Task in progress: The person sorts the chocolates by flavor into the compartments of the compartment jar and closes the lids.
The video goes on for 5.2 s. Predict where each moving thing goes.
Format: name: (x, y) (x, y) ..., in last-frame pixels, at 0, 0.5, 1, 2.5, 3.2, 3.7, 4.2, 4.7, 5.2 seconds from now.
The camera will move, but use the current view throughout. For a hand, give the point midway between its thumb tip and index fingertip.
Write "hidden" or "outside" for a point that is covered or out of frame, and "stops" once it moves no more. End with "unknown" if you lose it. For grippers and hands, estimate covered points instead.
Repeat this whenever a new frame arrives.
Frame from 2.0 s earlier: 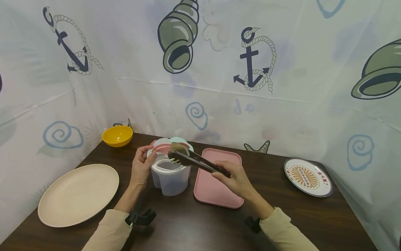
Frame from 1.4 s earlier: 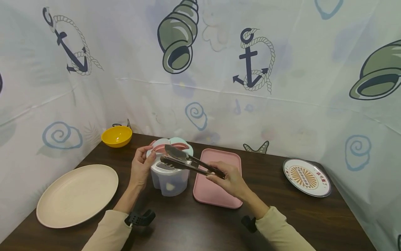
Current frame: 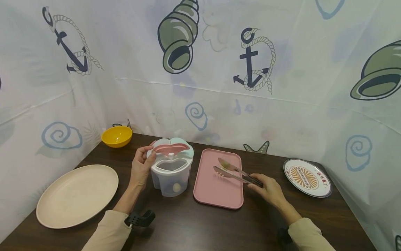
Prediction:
metal tongs: (240, 175) (238, 175) (239, 175) (193, 157) (211, 154) (239, 162) (242, 168) stops
round pale chocolate: hidden (221, 172) (221, 170) (173, 149) (169, 186) stops
right hand: (244, 181) (242, 180) (243, 180) (204, 166) (218, 163) (241, 169) (245, 172) stops

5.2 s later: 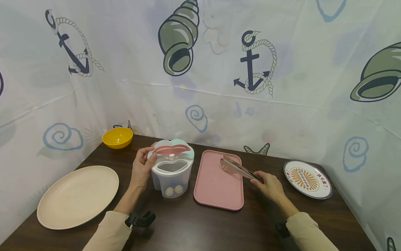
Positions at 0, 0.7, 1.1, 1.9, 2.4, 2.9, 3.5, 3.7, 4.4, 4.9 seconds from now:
metal tongs: (243, 172) (224, 161) (196, 166) (190, 166) (216, 155) (264, 172) (270, 189) (269, 190) (269, 195) (269, 195)
round pale chocolate: (226, 164) (206, 147) (195, 150) (173, 157) (174, 193) stops
right hand: (246, 177) (232, 172) (209, 174) (202, 175) (223, 169) (260, 182) (264, 191) (265, 189) (204, 154) (182, 149)

